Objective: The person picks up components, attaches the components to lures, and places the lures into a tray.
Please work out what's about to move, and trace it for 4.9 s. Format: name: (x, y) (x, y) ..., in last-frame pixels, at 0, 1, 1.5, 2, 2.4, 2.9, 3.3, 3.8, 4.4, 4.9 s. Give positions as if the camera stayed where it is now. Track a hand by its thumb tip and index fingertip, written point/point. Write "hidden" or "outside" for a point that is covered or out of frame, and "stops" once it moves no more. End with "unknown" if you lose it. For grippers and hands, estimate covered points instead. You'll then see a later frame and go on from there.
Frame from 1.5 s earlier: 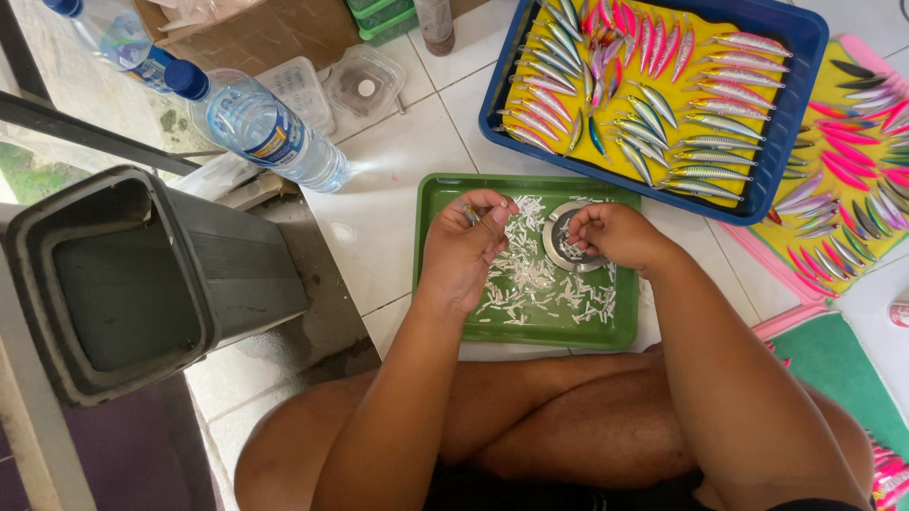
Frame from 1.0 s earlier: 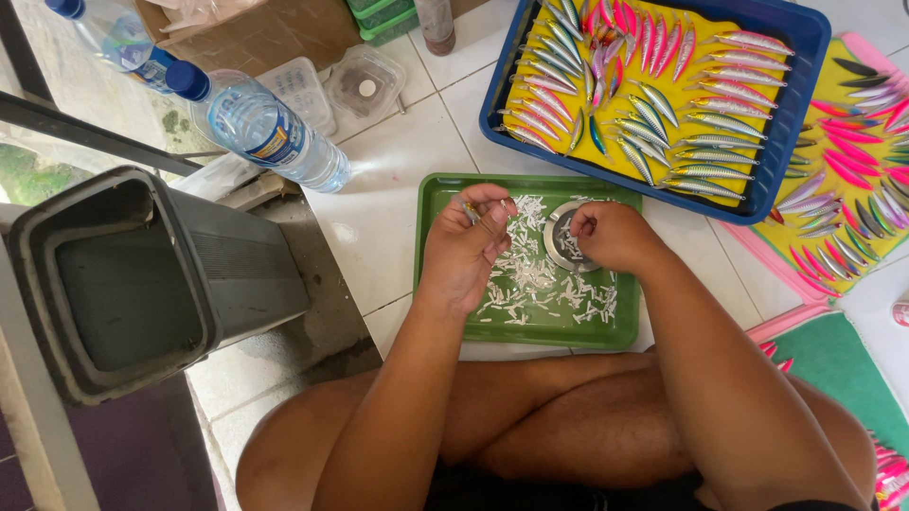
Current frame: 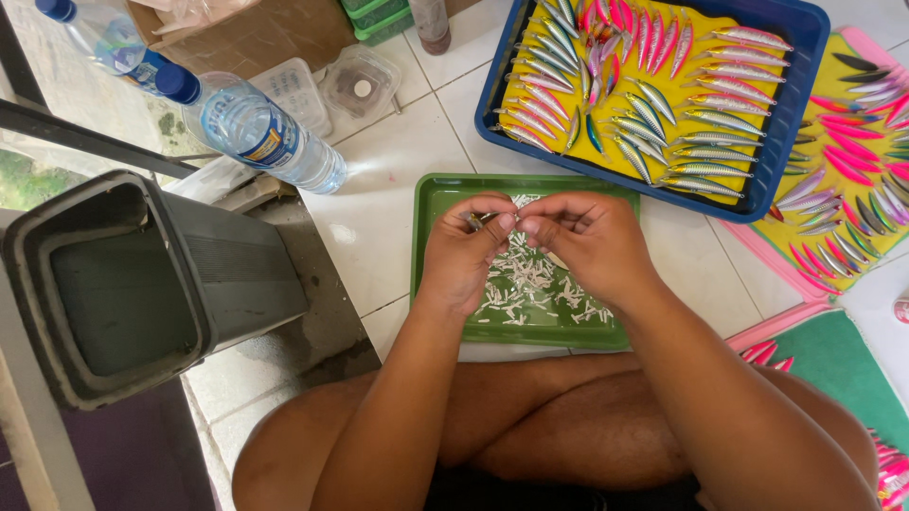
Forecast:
silver lure with dark back and yellow patch: (479, 220) (496, 210) (496, 206) (497, 208) (498, 209) (500, 208) (506, 202) stops
small white lure component: (517, 217) (540, 206) (521, 212) (519, 213) (519, 213) (520, 212) (523, 207) (523, 207) hidden hidden
left hand: (513, 218)/(512, 207) (505, 217)/(509, 170) (509, 216)/(496, 195) (518, 221)/(502, 199) (520, 219)/(505, 200) (522, 220)/(507, 197) (521, 215)/(509, 184) stops
right hand: (524, 227)/(522, 212) (547, 210)/(551, 202) (534, 208)/(529, 214) (534, 210)/(529, 214) (533, 210)/(528, 214) (538, 210)/(530, 215) (539, 208)/(531, 210) (539, 208)/(531, 211) (534, 210)/(528, 212) (530, 209)/(525, 212)

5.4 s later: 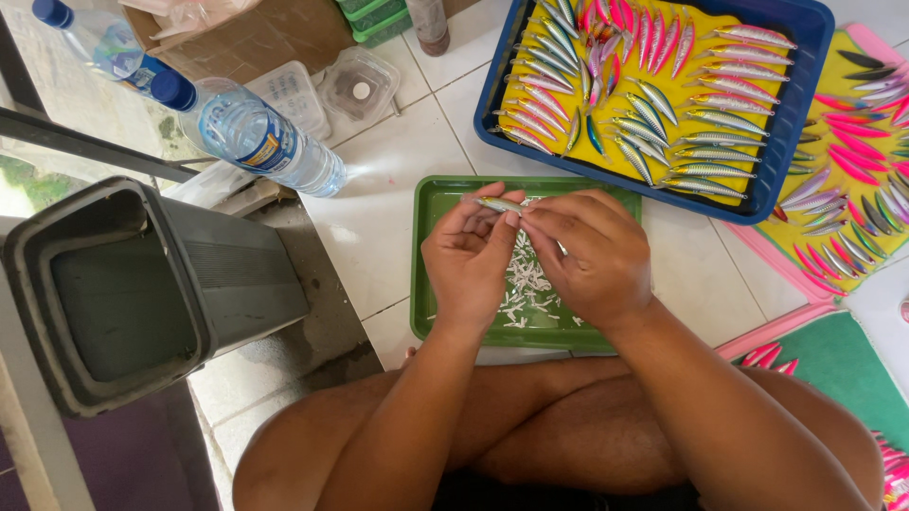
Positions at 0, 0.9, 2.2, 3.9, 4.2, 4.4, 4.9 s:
silver lure with dark back and yellow patch: (501, 206) (501, 206) (516, 211) (485, 199) (484, 198) (504, 208) (502, 217)
left hand: (516, 216)/(500, 187) (517, 216)/(500, 184) (521, 217)/(515, 178) (487, 204)/(479, 173) (486, 205)/(486, 170) (507, 216)/(497, 181) (499, 220)/(511, 202)

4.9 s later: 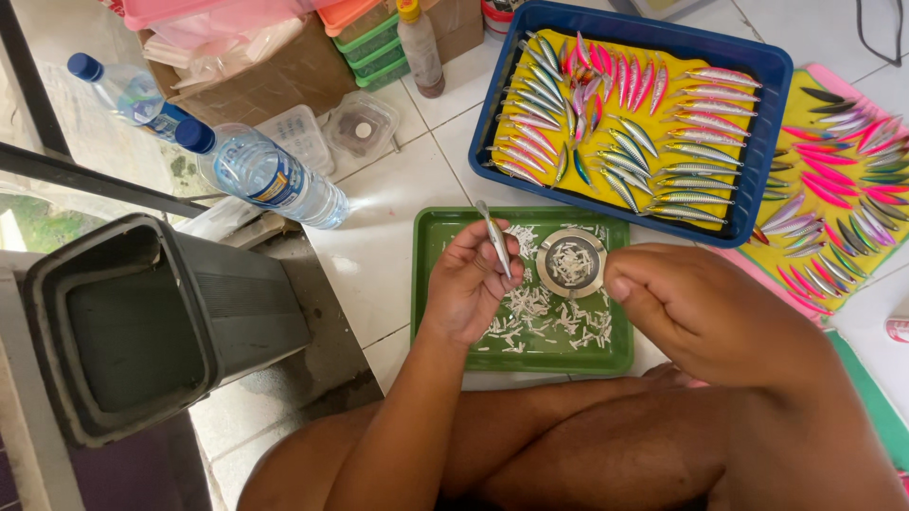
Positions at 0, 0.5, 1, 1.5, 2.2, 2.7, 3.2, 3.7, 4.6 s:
silver lure with dark back and yellow patch: (497, 243) (542, 254) (569, 190) (592, 146) (588, 158) (582, 164) stops
teal-backed fishing lure: (581, 166) (581, 166) (581, 166) (581, 166) (581, 166) (581, 166) (590, 191) (537, 250) (481, 220)
left hand: (495, 246)/(505, 230) (534, 262)/(536, 246) (511, 243)/(516, 225) (524, 258)/(530, 245) (529, 263)/(531, 254) (529, 261)/(531, 251) (524, 255)/(526, 239) (533, 259)/(535, 245) (488, 234)/(486, 217)
right hand: (612, 283)/(647, 310) (570, 237)/(550, 205) (604, 199)/(602, 192) (607, 165)/(612, 158) (600, 187)/(597, 183) (604, 190)/(600, 190) (618, 189)/(617, 190) (564, 240)/(560, 240) (576, 185)/(572, 174)

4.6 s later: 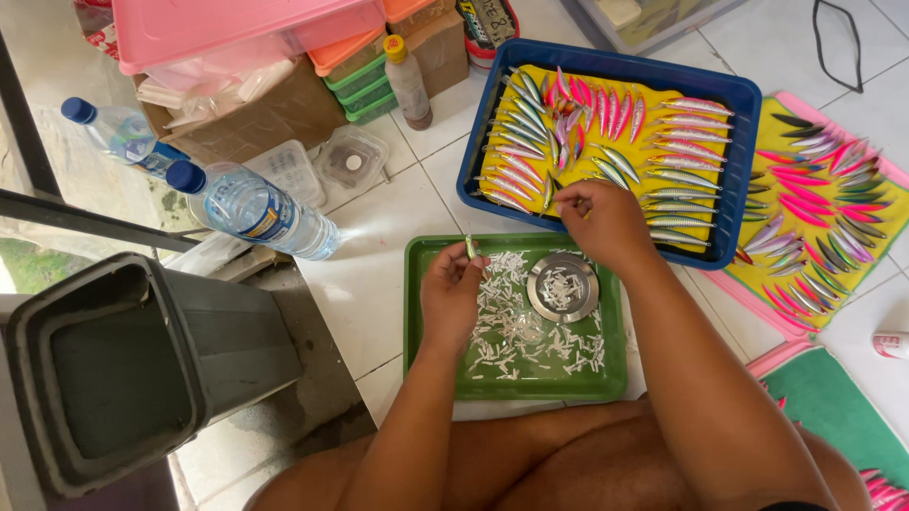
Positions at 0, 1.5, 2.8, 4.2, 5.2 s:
teal-backed fishing lure: (470, 248) (457, 253) (509, 275) hidden (585, 226)
green-backed fishing lure: (547, 192) (547, 192) (547, 192) (547, 192) (528, 272)
left hand: (477, 262)/(475, 246) (461, 260)/(462, 239) (507, 291)/(494, 253) (514, 296)/(510, 273) (530, 288)/(529, 263)
right hand: (561, 212)/(557, 202) (505, 322)/(507, 330) (519, 256)/(514, 237) (544, 207)/(560, 202) (545, 267)/(531, 261)

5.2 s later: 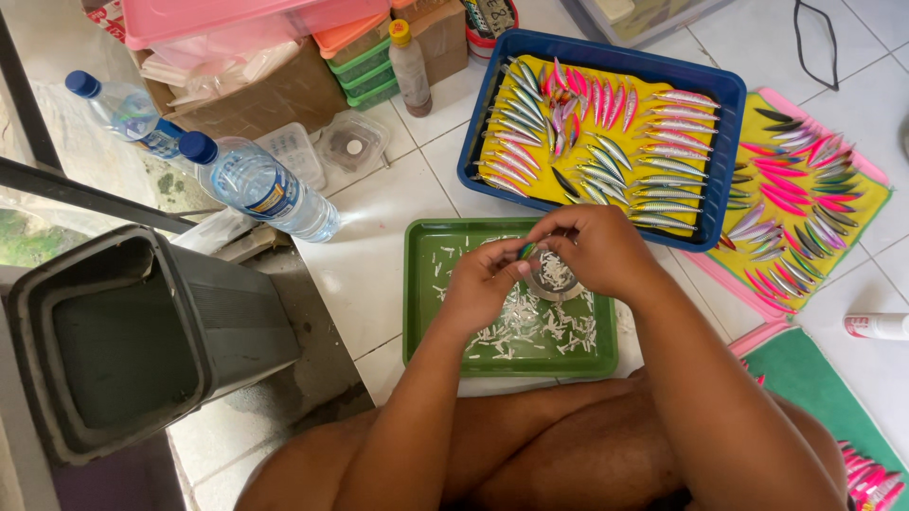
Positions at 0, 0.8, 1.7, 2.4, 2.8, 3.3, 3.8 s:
green-backed fishing lure: (527, 251) (463, 227) (462, 226) (463, 227) (464, 228) (460, 228) (474, 254)
left hand: (530, 265)/(529, 242) (474, 240)/(470, 225) (470, 240)/(468, 224) (471, 241)/(469, 225) (471, 242)/(469, 226) (469, 240)/(468, 227) (507, 257)/(501, 245)
right hand: (545, 244)/(532, 238) (502, 300)/(502, 291) (504, 300)/(502, 297) (508, 296)/(508, 307) (509, 300)/(505, 306) (499, 290)/(492, 288) (510, 269)/(507, 263)

